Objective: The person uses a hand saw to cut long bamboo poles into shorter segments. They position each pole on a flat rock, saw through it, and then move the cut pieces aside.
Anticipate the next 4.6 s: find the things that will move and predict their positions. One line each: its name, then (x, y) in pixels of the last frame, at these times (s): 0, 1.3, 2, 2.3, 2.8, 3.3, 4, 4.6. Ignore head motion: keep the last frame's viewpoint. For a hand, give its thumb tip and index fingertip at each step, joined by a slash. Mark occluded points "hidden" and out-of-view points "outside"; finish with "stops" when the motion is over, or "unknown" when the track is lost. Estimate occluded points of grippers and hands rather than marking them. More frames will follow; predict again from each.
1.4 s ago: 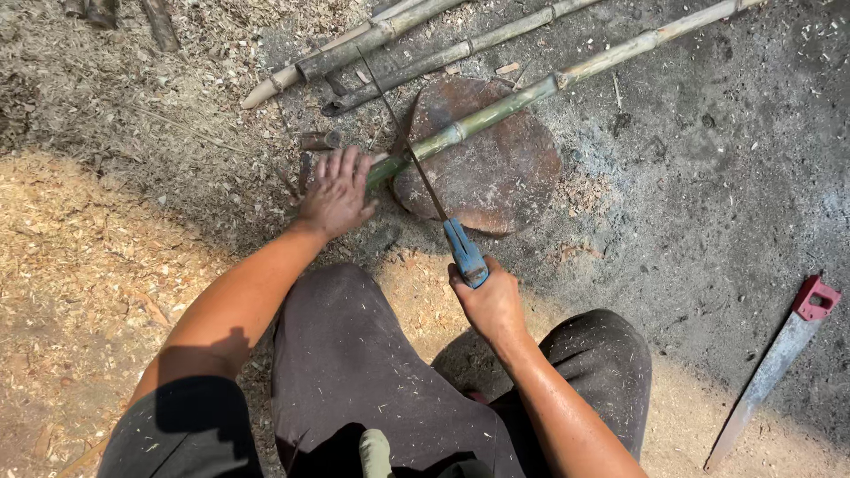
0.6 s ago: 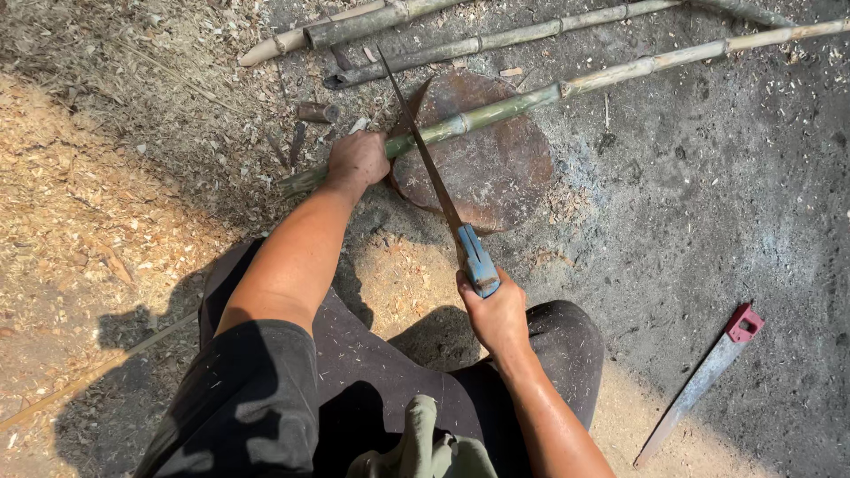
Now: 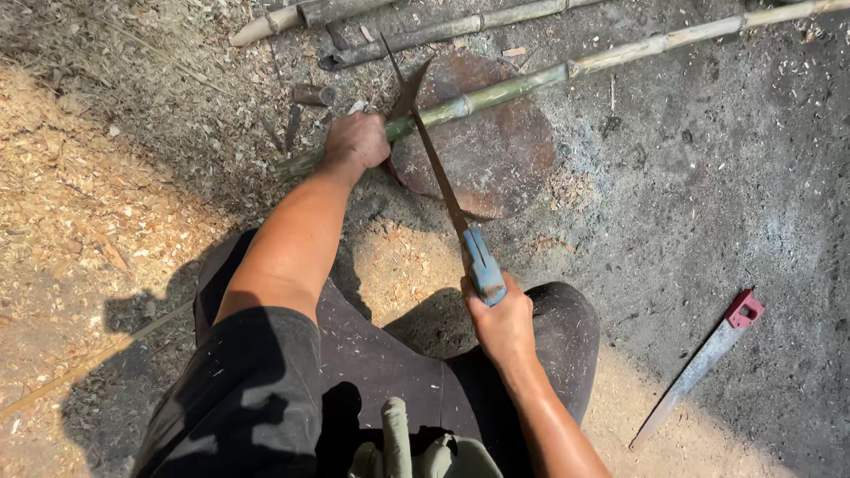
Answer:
hand saw with blue handle: (444, 183) (444, 169) (458, 230) (436, 159) (442, 157) (479, 272) (437, 159) (445, 154)
long green and tan bamboo pole: (564, 72) (566, 61) (571, 75) (570, 65) (580, 58) (579, 73) (580, 78) (544, 55)
left hand: (376, 157)/(375, 159) (378, 151)/(374, 152) (378, 151)/(378, 150) (374, 150)/(372, 148) (373, 146)/(374, 148) (377, 148)/(374, 148) (379, 148)/(379, 145) (383, 138)/(377, 141)
right hand: (461, 294)/(479, 294) (462, 272)/(479, 280) (474, 318)/(503, 322) (457, 244)/(475, 247) (460, 248)/(478, 249) (489, 345)/(508, 330) (455, 232)/(472, 234) (464, 252)/(489, 254)

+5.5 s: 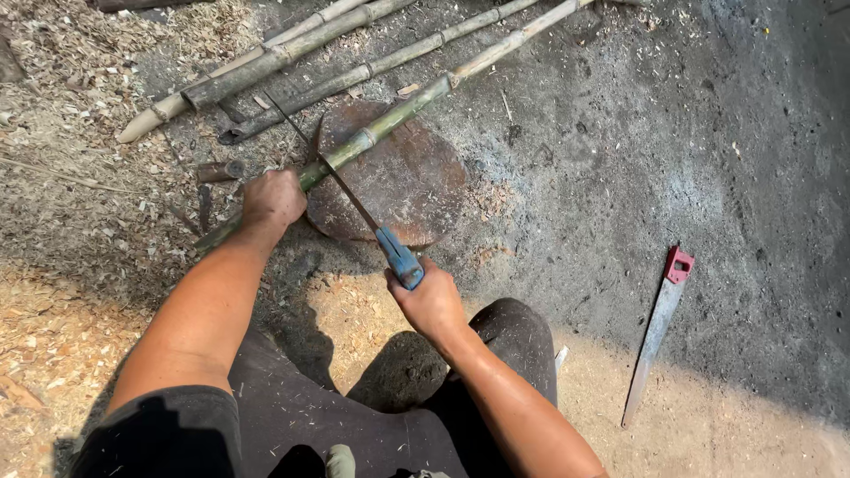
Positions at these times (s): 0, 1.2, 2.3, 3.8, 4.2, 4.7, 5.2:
hand saw with blue handle: (359, 207) (331, 182) (340, 204) (344, 221) (358, 229) (338, 209) (394, 273)
long green and tan bamboo pole: (432, 93) (438, 90) (441, 84) (437, 90) (433, 84) (425, 92) (474, 88)
left hand: (290, 196)/(292, 194) (295, 207)/(295, 208) (280, 209)/(283, 205) (281, 210)/(282, 203) stops
right hand: (393, 283)/(414, 278) (369, 249)/(395, 251) (375, 264)/(396, 251) (386, 289)/(418, 264) (408, 312)/(434, 286) (386, 290)/(400, 282) (430, 350)/(439, 339)

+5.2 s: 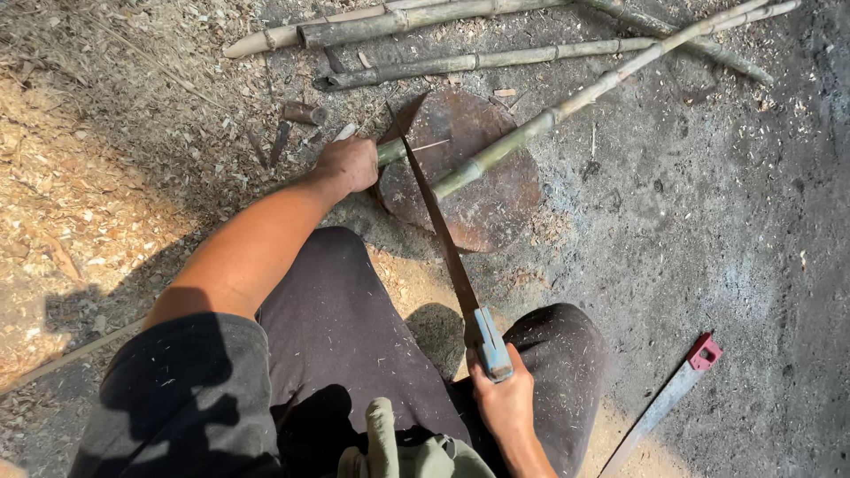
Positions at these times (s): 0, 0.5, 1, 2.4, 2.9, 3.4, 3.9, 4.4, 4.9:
hand saw with blue handle: (454, 263) (441, 214) (587, 247) (555, 235) (610, 248) (563, 249) (539, 241) (527, 229) (525, 228)
long green and tan bamboo pole: (604, 82) (604, 82) (604, 82) (604, 82) (594, 107) (657, 100) (625, 179) (598, 182) (574, 181)
short green bamboo segment: (380, 155) (347, 147) (340, 85) hidden hidden hidden hidden hidden hidden
short pale measuring stick: (344, 134) (344, 134) (344, 134) (397, 91) (463, 160) (366, 175) (364, 130) (383, 149) (381, 146)
left hand: (360, 171)/(363, 163) (357, 163)/(341, 135) (329, 108)/(325, 73) (403, 118)/(373, 94) (435, 186)/(432, 161) (346, 175)/(354, 158) (369, 158)/(356, 116) (385, 188)/(381, 134) (383, 185)/(372, 135)
right hand: (468, 350)/(478, 342) (459, 308)/(476, 303) (580, 322)/(575, 335) (554, 306)/(548, 314) (601, 312)/(587, 323) (561, 318)/(549, 325) (539, 305)/(535, 318) (532, 296)/(530, 313) (529, 295)/(532, 307)

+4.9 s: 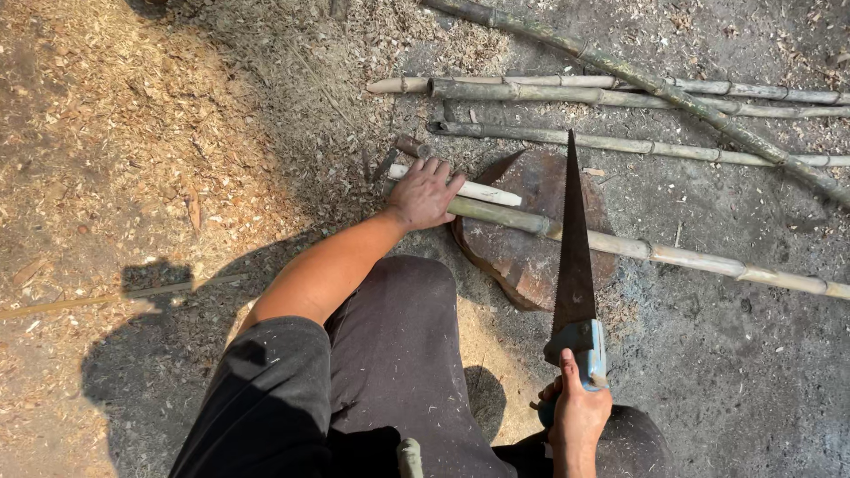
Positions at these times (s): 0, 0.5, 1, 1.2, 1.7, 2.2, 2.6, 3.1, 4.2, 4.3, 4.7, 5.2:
hand saw with blue handle: (575, 285) (567, 281) (522, 265) (526, 294) (524, 249) (525, 315) (525, 313) (528, 321) (527, 240) (523, 262) (526, 263) (527, 199)
long green and tan bamboo pole: (631, 248) (638, 254) (681, 239) (686, 235) (702, 235) (676, 230) (674, 222) (675, 215) (706, 169) (684, 199) (673, 186) (678, 162)
short pale measuring stick: (460, 187) (457, 192) (458, 189) (462, 187) (468, 194) (481, 150) stops
left hand: (452, 221)/(454, 177) (450, 223)/(451, 181) (449, 223)/(452, 179) (450, 221)/(448, 180) (456, 212)/(470, 177) (442, 210)/(441, 209) (442, 215)/(443, 210) (439, 215)/(440, 212) (445, 188)/(447, 181) (454, 183)/(460, 166) (454, 190)/(450, 194) (456, 186)/(450, 189)
right hand: (567, 351)/(568, 367) (551, 360)/(561, 361) (510, 358)/(525, 363) (513, 373)/(528, 374) (514, 337)/(530, 341) (520, 409)/(534, 400) (517, 392)/(533, 386) (524, 398)/(541, 393) (520, 345)/(535, 348) (522, 345)/(537, 348) (525, 361)/(553, 353) (526, 299)/(544, 296)

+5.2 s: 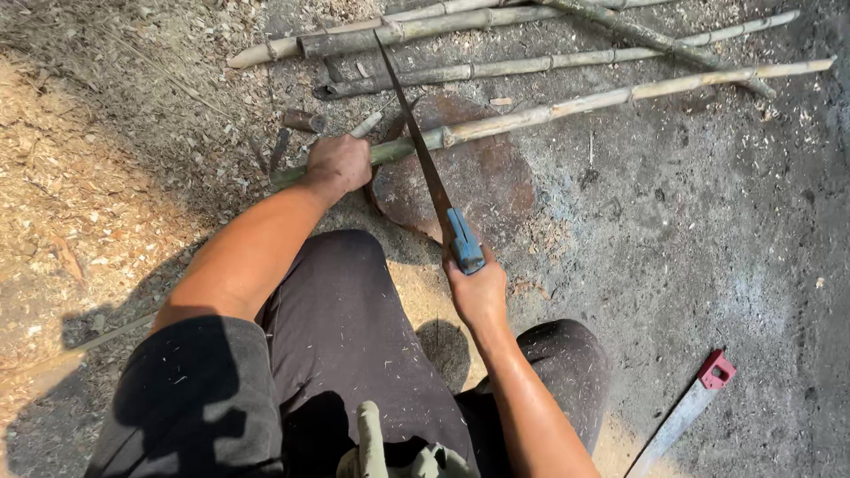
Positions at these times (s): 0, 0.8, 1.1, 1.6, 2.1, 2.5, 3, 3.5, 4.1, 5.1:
hand saw with blue handle: (430, 173) (429, 190) (447, 241) (437, 189) (434, 189) (460, 263) (456, 274) (428, 189) (439, 254) (440, 269)
long green and tan bamboo pole: (558, 110) (549, 130) (545, 130) (565, 121) (552, 126) (553, 130) (553, 127) (571, 128) (573, 117) (547, 130)
right hand: (451, 274)/(469, 265) (447, 278)/(470, 265) (465, 338)/(477, 321) (462, 281)/(480, 270) (460, 285)/(477, 273) (481, 355)/(505, 334) (472, 362)/(485, 350) (442, 266)/(457, 265) (455, 342)/(475, 328) (463, 369)/(479, 362)

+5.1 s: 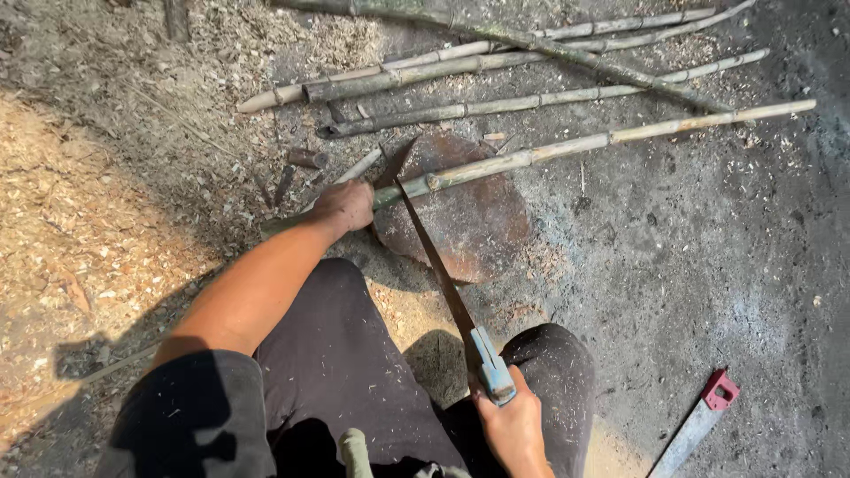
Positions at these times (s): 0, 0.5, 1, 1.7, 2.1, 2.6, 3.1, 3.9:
hand saw with blue handle: (449, 289) (440, 285) (441, 286) (417, 229) (438, 272) (433, 277) (425, 272) (412, 239)
long green and tan bamboo pole: (547, 151) (544, 162) (521, 160) (534, 163) (547, 151) (552, 158) (546, 157) (536, 147)
left hand: (363, 211)/(366, 207) (362, 214)/(366, 213) (365, 218)/(366, 214) (360, 227)/(364, 226) (363, 221)/(368, 221) (359, 226)/(361, 224) stops
right hand: (475, 387)/(491, 380) (465, 380)/(481, 373) (468, 376)/(488, 371) (437, 317)/(459, 307) (459, 363)/(479, 354) (461, 377)/(477, 358) (454, 375)/(468, 355) (440, 329)/(455, 319)

